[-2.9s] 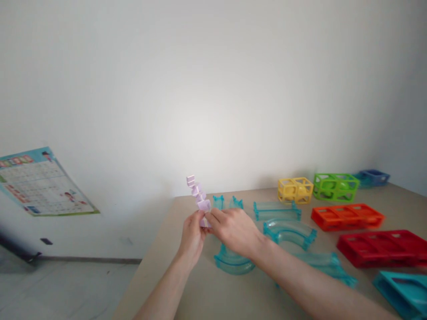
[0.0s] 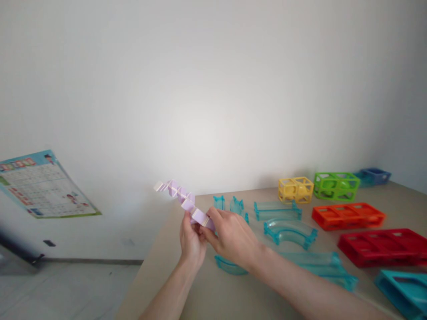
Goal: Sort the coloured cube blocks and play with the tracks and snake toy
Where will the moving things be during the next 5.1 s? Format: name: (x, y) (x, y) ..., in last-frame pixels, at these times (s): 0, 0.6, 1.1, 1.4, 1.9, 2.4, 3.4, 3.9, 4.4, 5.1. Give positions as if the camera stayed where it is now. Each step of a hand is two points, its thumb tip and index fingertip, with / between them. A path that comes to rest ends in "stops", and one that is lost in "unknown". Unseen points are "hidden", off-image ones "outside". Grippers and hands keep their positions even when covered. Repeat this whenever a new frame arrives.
lilac and white snake puzzle: (187, 204) (189, 203) (191, 207) (191, 209) (218, 217) (223, 212) (226, 215) (227, 227) (225, 218) (226, 233)
right hand: (207, 228)/(210, 225) (211, 220)/(217, 223) (227, 209)/(219, 204) (225, 219)/(220, 217) (259, 241)/(250, 236) (260, 232)/(254, 220) (251, 254)/(246, 228) (256, 263)/(247, 252) (254, 243)/(251, 231) (258, 231)/(259, 214)

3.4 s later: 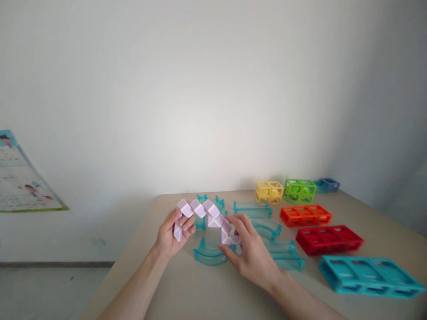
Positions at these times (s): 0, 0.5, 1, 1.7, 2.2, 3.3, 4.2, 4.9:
lilac and white snake puzzle: (207, 210) (207, 220) (207, 213) (206, 226) (214, 230) (214, 237) stops
left hand: (182, 211)/(186, 206) (182, 210)/(204, 207) (181, 227)/(200, 220) (194, 239)/(210, 228) (203, 247)/(214, 232) (212, 232)/(212, 239) (209, 230)/(210, 239) (203, 228)/(212, 239)
right hand: (226, 245)/(224, 222) (229, 252)/(223, 241) (230, 235)/(229, 224) (234, 225)/(236, 210) (228, 229)/(227, 216) (224, 235)/(228, 225) (223, 239)/(223, 235) (229, 236)/(225, 234)

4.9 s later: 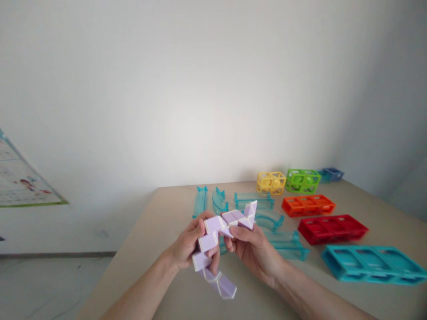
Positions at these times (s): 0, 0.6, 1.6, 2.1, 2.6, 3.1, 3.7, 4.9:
lilac and white snake puzzle: (214, 228) (215, 226) (208, 241) (207, 239) (212, 246) (211, 258) (206, 243) (187, 285)
left hand: (203, 220)/(212, 232) (206, 218)/(215, 226) (198, 236)/(216, 234) (202, 231)/(218, 231) (209, 227)/(220, 229) (209, 237)/(224, 246) (204, 227)/(226, 224) (201, 282)/(209, 288)
right hand: (230, 228)/(226, 226) (227, 226)/(228, 222) (228, 236)/(220, 232) (228, 232)/(218, 224) (227, 247)/(219, 239) (231, 242)/(232, 260) (227, 254)/(223, 252) (223, 301)/(217, 285)

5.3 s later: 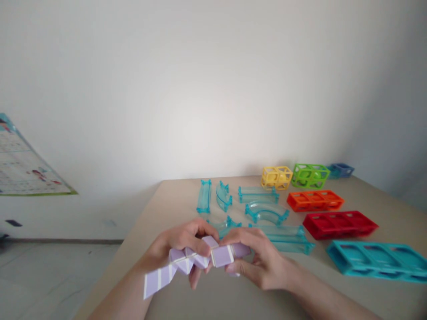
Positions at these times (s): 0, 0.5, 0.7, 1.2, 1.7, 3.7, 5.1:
lilac and white snake puzzle: (196, 259) (191, 265) (189, 261) (202, 215) (186, 211) (219, 262) (219, 262)
straight clear teal track: (204, 196) (204, 196) (204, 196) (204, 196) (204, 196) (204, 196) (195, 192)
left hand: (208, 259)/(220, 253) (207, 263)/(214, 272) (204, 250)/(214, 265) (187, 212)/(217, 202) (184, 212)/(197, 192) (204, 196)/(203, 197) (188, 199)/(197, 192)
right hand: (228, 273)/(222, 254) (226, 278)/(216, 264) (228, 266)/(217, 258) (242, 219)/(238, 209) (247, 215)/(246, 203) unknown

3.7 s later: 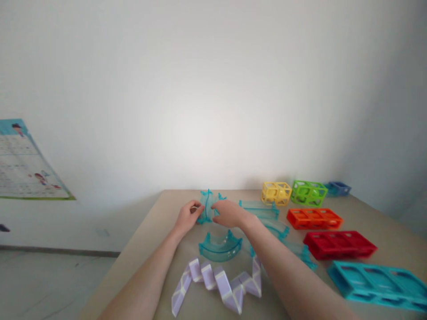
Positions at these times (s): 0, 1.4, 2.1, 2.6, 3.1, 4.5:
straight clear teal track: (204, 207) (198, 204) (199, 206) (191, 202) (199, 201) (201, 204)
curved clear teal track: (221, 197) (221, 197) (221, 197) (221, 197) (214, 203) (209, 200)
left hand: (205, 208)/(203, 209) (188, 211)/(197, 204) (199, 207)/(198, 200) (189, 200)/(186, 195) (207, 213)/(199, 202) (210, 217)/(201, 195)

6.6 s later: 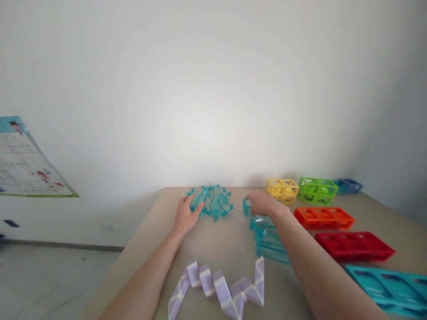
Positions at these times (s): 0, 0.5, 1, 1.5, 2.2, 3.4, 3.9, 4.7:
straight clear teal track: (257, 208) (205, 205) (223, 185) hidden hidden hidden hidden hidden
curved clear teal track: (264, 224) (264, 224) (264, 224) (264, 224) (263, 225) (207, 193) (214, 191) hidden
left hand: (202, 202)/(196, 195) (210, 212)/(203, 193) (189, 197)/(184, 194) (199, 204)/(199, 193) (198, 204)/(197, 194) (209, 210)/(205, 212) (200, 203)/(199, 203) (199, 206)/(201, 200)
right hand: (256, 209)/(246, 202) (218, 207)/(204, 199) (221, 200)/(215, 193) (224, 207)/(212, 199) (258, 221)/(253, 221) (215, 208)/(209, 212) (225, 201)/(214, 203) (262, 239)/(254, 231)

